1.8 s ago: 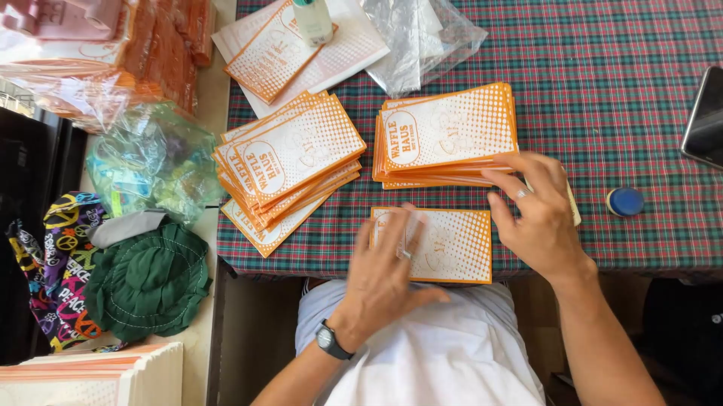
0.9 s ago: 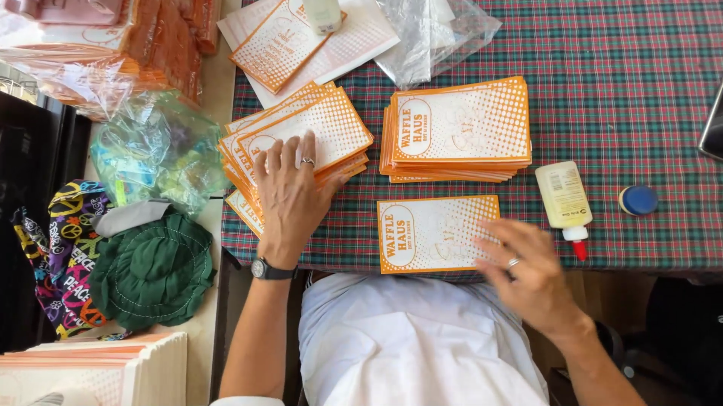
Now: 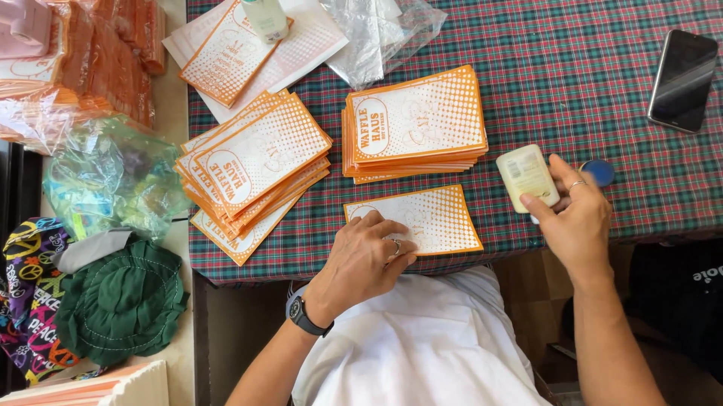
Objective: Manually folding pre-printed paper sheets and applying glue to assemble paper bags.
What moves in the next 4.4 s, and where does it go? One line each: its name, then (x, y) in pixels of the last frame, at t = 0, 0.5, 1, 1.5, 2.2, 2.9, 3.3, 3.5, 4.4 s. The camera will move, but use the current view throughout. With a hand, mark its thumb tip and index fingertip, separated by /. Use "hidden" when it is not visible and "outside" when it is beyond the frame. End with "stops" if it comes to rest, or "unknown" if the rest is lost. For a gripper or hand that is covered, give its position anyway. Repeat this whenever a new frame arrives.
orange and white printed paper bag: (412, 224) (415, 222) (407, 220) (399, 215) (415, 215) stops
left hand: (416, 254)/(412, 253) (402, 226)/(403, 229) (405, 226)/(433, 213) (409, 219)/(432, 210) (380, 227)/(380, 234) (365, 235)/(377, 230) (371, 243)/(377, 232) (371, 245)/(376, 234) (377, 261)/(372, 230)
right hand: (523, 201)/(551, 158) (486, 241)/(466, 244) (473, 230)/(449, 218) (465, 251)/(460, 241) (416, 262)/(401, 246) (413, 272)/(382, 249) (411, 270)/(381, 251) (415, 272)/(380, 253) (464, 266)/(436, 247)

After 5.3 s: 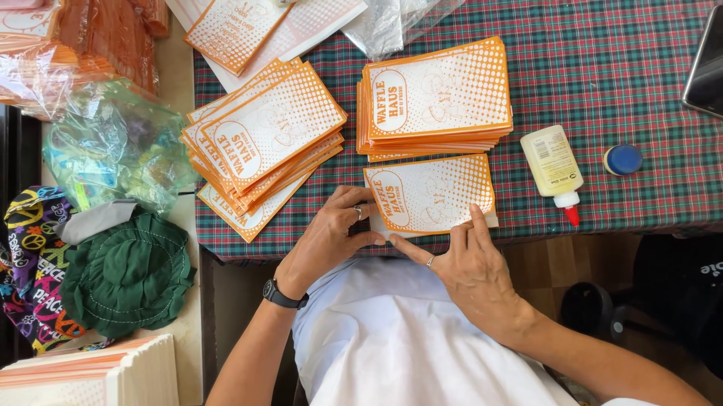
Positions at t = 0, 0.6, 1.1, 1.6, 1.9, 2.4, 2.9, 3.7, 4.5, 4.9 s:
orange and white printed paper bag: (430, 197) (436, 198) (436, 197) (433, 196) (431, 196) (433, 196) (433, 198) (416, 194) (409, 181) (409, 182)
glue bottle with red tip: (552, 166) (552, 166) (552, 166) (552, 166) (552, 166) (552, 166) (552, 166) (552, 166) (529, 164) (523, 148)
left hand: (389, 240)/(387, 207) (391, 240)/(389, 171) (391, 241)/(385, 167) (389, 240)/(385, 170) (388, 241)/(384, 169) (388, 240)/(383, 169) (372, 217)/(385, 172) (425, 203)/(438, 202) (453, 227)/(438, 160) (456, 235)/(441, 159)
right hand: (445, 241)/(392, 230) (484, 251)/(456, 229) (521, 239)/(498, 220) (471, 244)/(437, 226) (491, 244)/(452, 229) (484, 244)/(459, 234) (433, 241)/(401, 231) (523, 212)/(500, 211) (520, 175)/(551, 155) (513, 155)/(541, 141)

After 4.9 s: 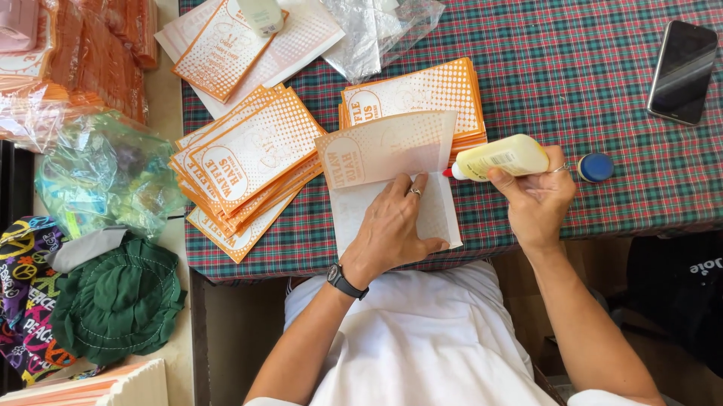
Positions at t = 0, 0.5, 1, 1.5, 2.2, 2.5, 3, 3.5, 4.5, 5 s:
orange and white printed paper bag: (393, 196) (392, 196) (391, 202) (390, 198) (400, 204) (403, 211) (396, 213) stops
glue bottle with red tip: (499, 160) (511, 216) (515, 218) (418, 240) (524, 201) (530, 198) stops
left hand: (442, 246)/(423, 174) (442, 257)/(422, 175) (435, 240)/(424, 178) (412, 187)/(406, 216) (440, 242)/(444, 229) (421, 293)/(418, 292) (370, 258)/(376, 247) (370, 252)/(373, 242) (360, 255)/(363, 250) (423, 212)/(414, 176)
right hand: (491, 167)/(516, 152) (507, 228)/(525, 213) (509, 230)/(532, 210) (406, 254)/(424, 234) (534, 192)/(551, 171) (548, 185)/(560, 174) (459, 247)/(453, 238) (458, 238)/(450, 236) (444, 240)/(437, 186) (445, 242)/(435, 184)

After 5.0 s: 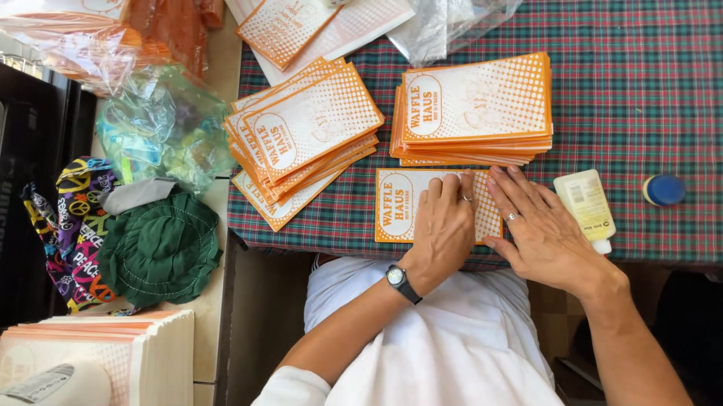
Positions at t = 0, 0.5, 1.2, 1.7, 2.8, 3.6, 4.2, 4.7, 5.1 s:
orange and white printed paper bag: (438, 206) (438, 207) (306, 109) (318, 117) stops
orange and white printed paper bag: (476, 99) (476, 99) (458, 198) (452, 210) (452, 208) (447, 206) (449, 207) (450, 200) (449, 197)
left hand: (469, 209)/(466, 170) (382, 197)/(372, 161) (297, 138)/(315, 96) (431, 230)/(430, 208) (519, 295)/(509, 268) (505, 228)/(505, 189) (497, 255)/(506, 185) (501, 235)/(494, 175) (493, 249)/(492, 174)
right hand: (487, 242)/(489, 181) (487, 246)/(493, 180) (487, 234)/(472, 216) (537, 233)/(517, 201) (524, 208)/(488, 188) (514, 252)/(509, 253) (503, 261)/(515, 228) (584, 215)/(599, 196) (567, 217)/(600, 206)

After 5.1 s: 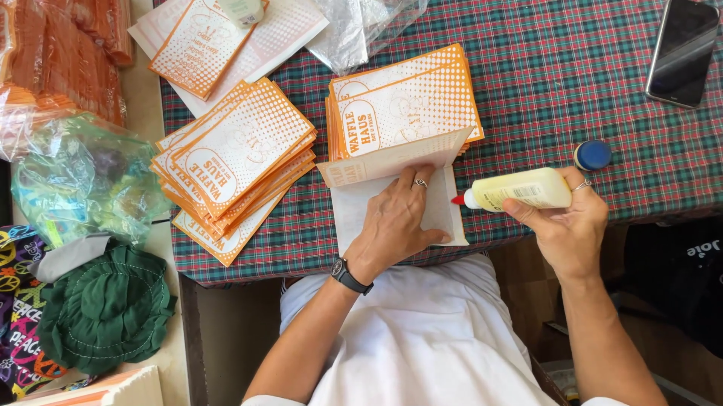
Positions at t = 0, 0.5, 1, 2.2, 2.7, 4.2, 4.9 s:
orange and white printed paper bag: (398, 198) (399, 199) (396, 195) (398, 184) (394, 197) (399, 208) (398, 210)
glue bottle with red tip: (519, 192) (513, 170) (531, 222) (394, 244) (536, 176) (530, 178) (530, 178)
left hand: (447, 242)/(432, 170) (447, 243)/(433, 170) (446, 260)/(431, 173) (418, 197)/(434, 178) (434, 213)/(426, 212) (365, 251)/(370, 245) (361, 251)/(369, 247)
right hand: (507, 201)/(535, 185) (498, 178)/(528, 165) (522, 238)/(541, 218) (384, 254)/(396, 233) (549, 164)/(561, 157) (454, 236)/(448, 237) (453, 237)/(450, 240)

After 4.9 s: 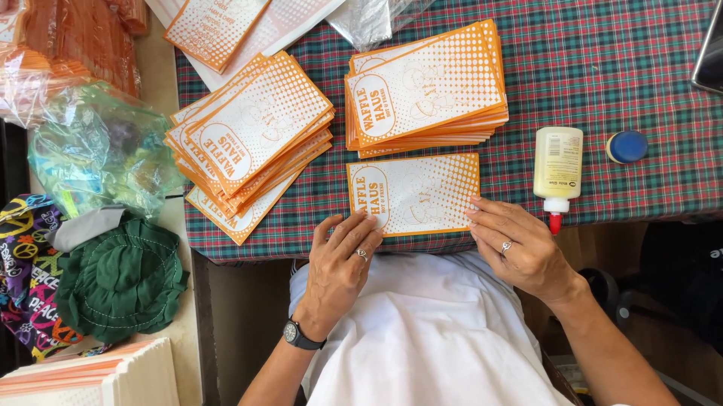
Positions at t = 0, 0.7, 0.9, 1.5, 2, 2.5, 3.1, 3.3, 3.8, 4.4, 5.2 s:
orange and white printed paper bag: (413, 195) (413, 196) (413, 196) (414, 196) (414, 196) (415, 196) (412, 198) (412, 197) (411, 198) (363, 189) (252, 113)
orange and white printed paper bag: (426, 88) (426, 88) (426, 88) (426, 88) (426, 88) (426, 88) (426, 88) (426, 88) (426, 88) (422, 102) (413, 192)
left hand: (374, 236)/(382, 232) (359, 237)/(363, 231) (359, 238)/(363, 234) (359, 245)/(366, 234) (356, 248)/(369, 236) (397, 212)/(374, 230) (405, 194)/(408, 165) (375, 189)/(353, 164) (419, 247)/(350, 166) (315, 206)/(339, 181) (399, 212)/(398, 185)
right hand: (471, 225)/(467, 229) (471, 226)/(472, 226) (469, 225)/(470, 224) (473, 223)/(469, 218) (470, 215)/(460, 179) (471, 228)/(463, 166) (472, 229)/(463, 165) (474, 230)/(465, 161) (493, 234)/(481, 164) (472, 130)/(450, 122) (510, 212)/(484, 178)

